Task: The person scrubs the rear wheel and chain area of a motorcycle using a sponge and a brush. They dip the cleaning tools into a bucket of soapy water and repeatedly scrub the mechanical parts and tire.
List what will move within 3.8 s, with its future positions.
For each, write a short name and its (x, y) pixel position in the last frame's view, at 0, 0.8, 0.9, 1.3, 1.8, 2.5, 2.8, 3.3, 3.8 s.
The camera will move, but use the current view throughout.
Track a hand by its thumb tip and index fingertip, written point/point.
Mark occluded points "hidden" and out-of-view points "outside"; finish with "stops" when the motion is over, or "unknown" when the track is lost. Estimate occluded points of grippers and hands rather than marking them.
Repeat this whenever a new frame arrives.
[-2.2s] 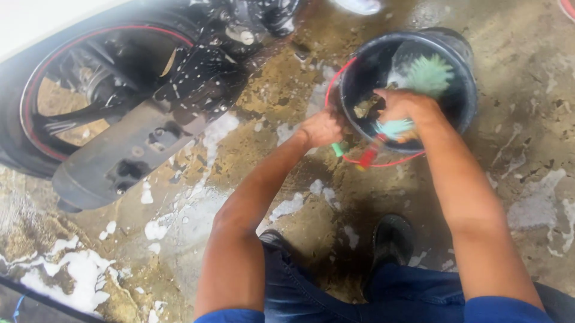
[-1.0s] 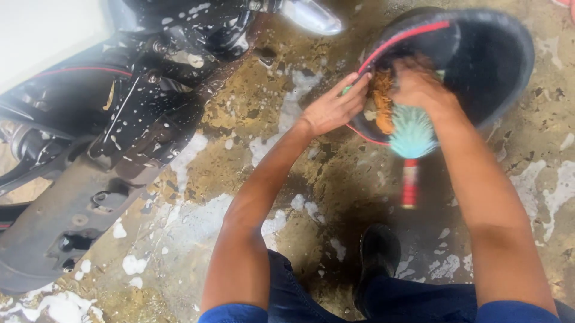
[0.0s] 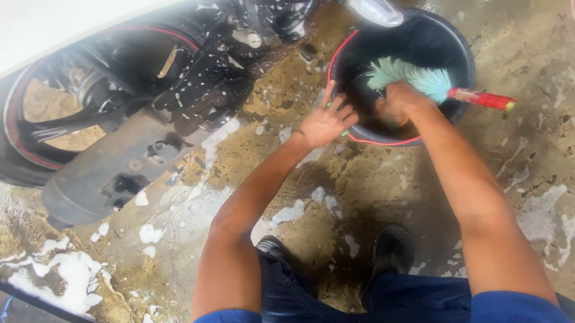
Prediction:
black bucket with red handle: (402, 77) (386, 59) stops
small wooden-handled paintbrush: hidden (399, 60) (367, 60) (270, 21) (268, 5) outside outside outside outside
left hand: (349, 115)/(351, 116) (333, 120)/(330, 66) (313, 96)/(299, 40) (233, 56)/(208, 7) (235, 63)/(196, 23) (224, 54)/(190, 19) (224, 58)/(189, 19) (232, 52)/(191, 1) (241, 51)/(197, 6)
right hand: (379, 117)/(393, 110) (387, 68)/(388, 65) (362, 61)/(357, 57) (262, 18)/(260, 9) (264, 5)/outside outside outside outside outside

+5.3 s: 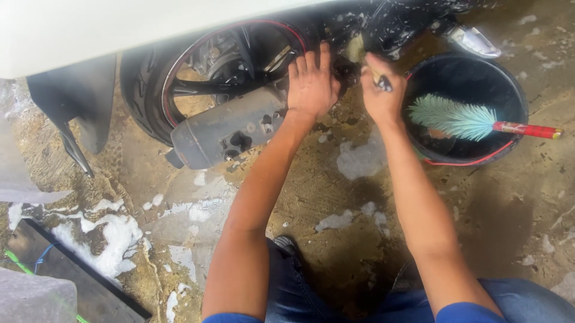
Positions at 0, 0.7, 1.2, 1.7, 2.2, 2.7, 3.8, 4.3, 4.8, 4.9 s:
small wooden-handled paintbrush: (370, 68) (369, 75) (366, 72) (368, 74) (369, 75) (378, 78) (382, 80) (387, 81) (397, 80) (395, 79)
left hand: (331, 80)/(320, 41) (333, 83)/(320, 47) (333, 84)/(319, 47) (334, 83)/(321, 44) (333, 84)/(320, 45) (334, 84)/(322, 47) (336, 85)/(323, 47) (349, 93)/(333, 48) (347, 108)/(337, 73) (342, 104)/(342, 78)
right hand: (367, 73)/(370, 54) (365, 75)/(369, 64) (366, 80)/(365, 65) (369, 82)/(368, 72) (371, 81)/(372, 72) (378, 84)/(378, 75) (379, 83)/(382, 74) (384, 82)/(385, 73) (391, 85)/(399, 68) (389, 83)/(394, 69)

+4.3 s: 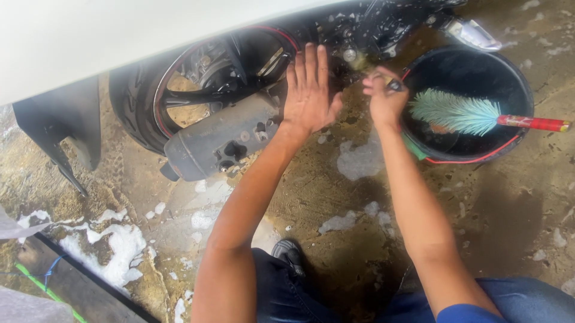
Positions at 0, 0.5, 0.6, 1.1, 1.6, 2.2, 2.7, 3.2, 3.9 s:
small wooden-handled paintbrush: (378, 75) (389, 74) (387, 73) (385, 68) (362, 76) (378, 67) (377, 69) (384, 52) (385, 56)
left hand: (339, 91)/(318, 46) (339, 106)/(326, 71) (333, 102)/(330, 76) (337, 105)/(331, 78) (338, 105)/(333, 80) (340, 101)/(335, 81) stops
right hand: (375, 77)/(377, 67) (383, 79)/(391, 62) (381, 78)/(385, 63) (381, 71)/(385, 62) (358, 78)/(355, 65) (373, 71)/(375, 58) (372, 73)/(374, 59) (372, 57)/(381, 41) (367, 52)/(373, 44)

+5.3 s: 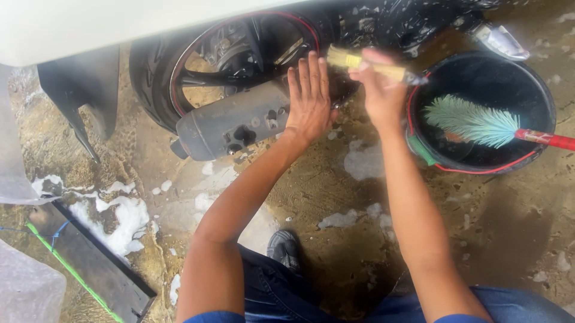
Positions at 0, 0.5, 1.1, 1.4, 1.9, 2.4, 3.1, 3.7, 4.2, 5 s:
small wooden-handled paintbrush: (374, 67) (376, 78) (373, 82) (371, 84) (368, 89) (377, 105) (370, 106) (379, 107) (400, 95) (367, 92)
left hand: (339, 107)/(319, 60) (330, 113)/(324, 59) (328, 112)/(318, 63) (323, 112)/(315, 63) (330, 108)/(316, 63) (310, 123)/(312, 88) (313, 115)/(311, 86) (319, 116)/(316, 86) (318, 120)/(312, 89) (325, 127)/(304, 87)
right hand: (362, 65)/(366, 49) (360, 79)/(361, 64) (360, 84)/(361, 72) (361, 88)/(360, 74) (351, 90)/(353, 76) (360, 98)/(367, 86) (358, 99)/(362, 89) (364, 100)/(369, 89) (390, 95)/(390, 82) (354, 93)/(358, 82)

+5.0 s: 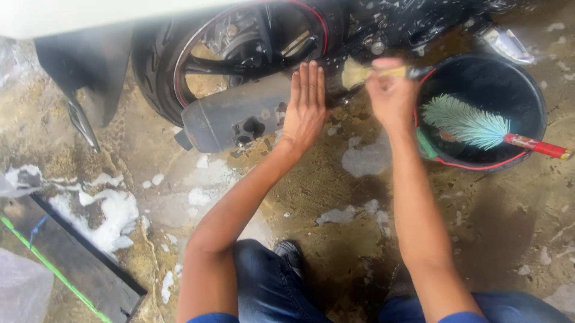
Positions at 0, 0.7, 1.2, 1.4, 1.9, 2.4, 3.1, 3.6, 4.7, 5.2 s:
small wooden-handled paintbrush: (383, 74) (377, 78) (370, 74) (379, 56) (373, 60) (369, 67) (391, 67) (388, 78) (386, 63) (417, 47)
left hand: (334, 110)/(319, 68) (330, 101)/(313, 64) (327, 97)/(311, 64) (325, 97)/(310, 64) (324, 95)/(307, 63) (327, 93)/(315, 63) (335, 99)/(339, 66) (356, 96)/(345, 45) (354, 88)/(348, 39) (354, 87)/(349, 39)
right hand: (371, 74)/(376, 63) (365, 79)/(366, 64) (356, 75)/(357, 62) (368, 58)/(373, 44) (363, 58)/(365, 49) (354, 70)/(353, 56) (380, 69)/(380, 60) (373, 79)/(376, 65) (371, 60)/(377, 49) (407, 37)/(418, 23)

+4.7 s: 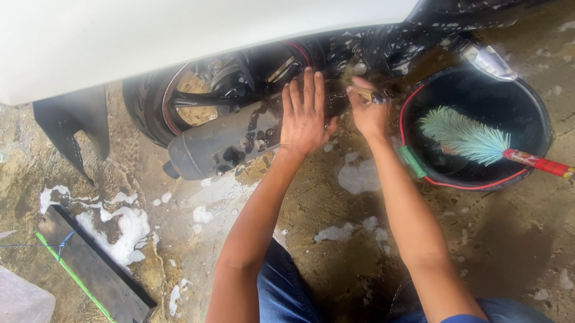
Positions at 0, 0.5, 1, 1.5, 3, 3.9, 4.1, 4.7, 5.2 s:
small wooden-handled paintbrush: (363, 92) (388, 79) (381, 72) (384, 71) (389, 66) (410, 79) (423, 75) (412, 87) (419, 82)
right hand: (347, 90)/(353, 78) (376, 69)/(387, 54) (366, 69)/(374, 55) (370, 66)/(374, 56) (381, 49)/(391, 34) (397, 70)/(408, 51) (413, 69)/(423, 54) (401, 83)/(406, 72) (403, 79)/(407, 66)

